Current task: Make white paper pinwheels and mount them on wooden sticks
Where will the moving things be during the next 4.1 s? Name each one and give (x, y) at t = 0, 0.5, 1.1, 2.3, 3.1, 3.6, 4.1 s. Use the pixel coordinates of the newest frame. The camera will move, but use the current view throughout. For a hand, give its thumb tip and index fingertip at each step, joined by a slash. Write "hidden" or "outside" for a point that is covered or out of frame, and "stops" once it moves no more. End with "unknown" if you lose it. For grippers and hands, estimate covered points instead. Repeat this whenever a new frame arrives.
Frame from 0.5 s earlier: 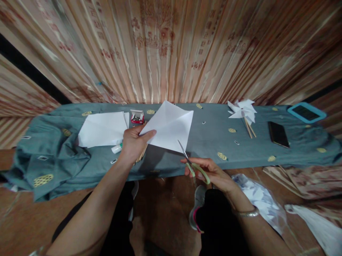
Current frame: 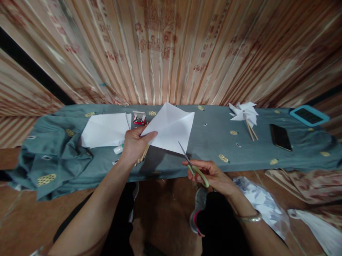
creased white paper square: (170, 129) (171, 129) (176, 132) (179, 133) (179, 135) (180, 136) hidden
green-handled scissors: (190, 164) (190, 163) (191, 163) (193, 163) (193, 164) (193, 165) (229, 143)
left hand: (160, 133)/(156, 130) (160, 133)/(157, 129) (164, 136)/(162, 132) (167, 140)/(165, 137) stops
right hand: (194, 179)/(182, 164) (191, 177)/(182, 165) (190, 175)/(182, 164) (190, 172)/(184, 162) (188, 172)/(184, 164) (188, 174)/(181, 165) (215, 153)/(215, 144)

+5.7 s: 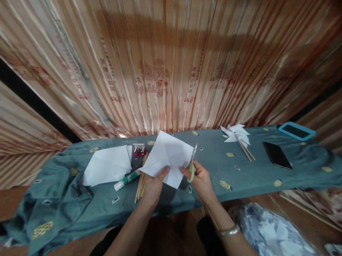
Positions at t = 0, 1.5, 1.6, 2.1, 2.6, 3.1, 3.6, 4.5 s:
creased white paper square: (168, 157) (160, 152) (159, 152) (159, 152) (159, 152) (158, 152) (158, 153) (163, 155)
green-handled scissors: (191, 164) (172, 197) (171, 196) (172, 196) (172, 195) (171, 194) (171, 194) (173, 191)
right hand: (179, 170)/(182, 163) (167, 208)/(164, 201) (166, 207)/(164, 201) (167, 208)/(164, 200) (166, 206)/(165, 200) (164, 209)/(165, 200) (163, 211)/(166, 200) (165, 207)/(168, 198)

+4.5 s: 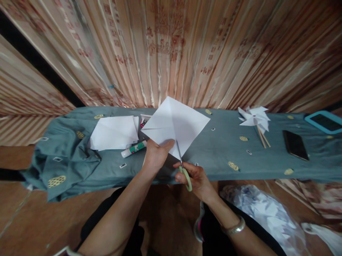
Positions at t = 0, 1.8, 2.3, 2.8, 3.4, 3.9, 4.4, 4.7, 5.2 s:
creased white paper square: (174, 127) (180, 131) (178, 132) (174, 130) (181, 146) (197, 140) (181, 130) (160, 120) (168, 123)
green-handled scissors: (181, 164) (186, 163) (185, 163) (182, 166) (220, 147) (225, 144) (211, 140) (189, 164) (186, 166)
left hand: (175, 140)/(170, 137) (179, 145)/(173, 139) (179, 146)/(174, 139) (174, 142)/(170, 138) (174, 153)/(171, 147) (179, 145)/(180, 142) (188, 144)/(180, 136) (169, 134)/(164, 129) (176, 139)/(170, 131)
right hand: (173, 177)/(175, 169) (176, 171)/(177, 170) (176, 171)/(177, 169) (175, 176)/(174, 172) (213, 150)/(207, 149) (210, 149)/(212, 144) (199, 142)/(198, 141) (185, 171)/(178, 167) (182, 178)/(176, 173)

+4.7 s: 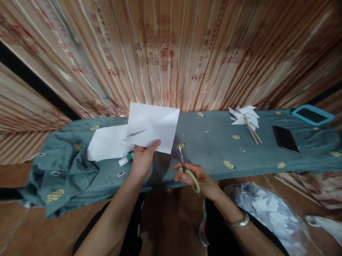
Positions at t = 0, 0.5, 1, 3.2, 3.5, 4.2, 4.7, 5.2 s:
creased white paper square: (153, 127) (161, 129) (165, 132) hidden (171, 135) (171, 138) stops
left hand: (162, 140)/(158, 136) (169, 144)/(164, 136) (171, 146)/(166, 136) unknown
right hand: (179, 174)/(174, 170) (177, 181)/(172, 177) (178, 179)/(173, 176) (175, 179)/(174, 175) (175, 178)/(174, 175) (175, 179)/(175, 174) (177, 178)/(178, 174) (177, 176)/(178, 172)

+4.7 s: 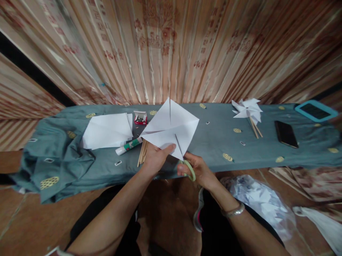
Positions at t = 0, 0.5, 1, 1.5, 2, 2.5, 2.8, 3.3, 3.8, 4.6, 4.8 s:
creased white paper square: (172, 127) (173, 128) (172, 129) (166, 131) (176, 135) (189, 135) (185, 128) (160, 119) (161, 120) (165, 121) (165, 122)
green-handled scissors: (183, 158) (184, 157) (183, 157) (186, 162) (209, 142) (213, 138) (210, 134) (189, 157) (178, 166) stops
left hand: (176, 145)/(171, 137) (177, 145)/(172, 138) (176, 145)/(170, 136) (168, 138)/(165, 134) (173, 144)/(171, 140) (175, 140)/(179, 137) (195, 151)/(186, 137) (166, 132)/(157, 124) (168, 134)/(160, 128) (170, 136)/(160, 124) (170, 136)/(160, 124)
right hand: (176, 168)/(177, 164) (176, 166)/(176, 163) (174, 166)/(175, 162) (182, 177)/(177, 166) (196, 149)/(206, 135) (199, 144)/(202, 138) (194, 138)/(197, 134) (182, 166)/(179, 161) (172, 178)/(168, 172) (172, 174)/(169, 171) (170, 175)/(170, 171)

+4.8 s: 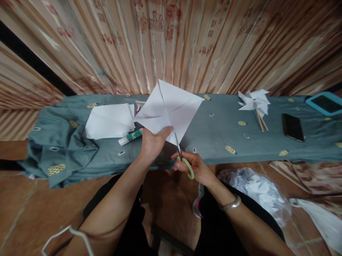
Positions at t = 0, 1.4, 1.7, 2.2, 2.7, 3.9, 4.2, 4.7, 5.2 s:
creased white paper square: (168, 112) (171, 116) (170, 117) (174, 121) (176, 122) (183, 128) (185, 129) (188, 132) (187, 133)
green-handled scissors: (180, 154) (181, 152) (182, 152) (183, 151) (184, 150) (213, 144) (223, 135) (220, 129) (216, 127)
left hand: (173, 126)/(163, 114) (173, 133)/(168, 126) (172, 133)/(168, 127) (176, 136)/(172, 129) (178, 138)/(173, 131) unknown
right hand: (172, 165)/(172, 161) (172, 163)/(174, 159) (172, 162)/(174, 159) (173, 161)/(176, 159) (174, 159)/(181, 163) (208, 149)/(213, 144) (219, 139)/(226, 133) (217, 134)/(223, 133) (217, 134)/(221, 130)

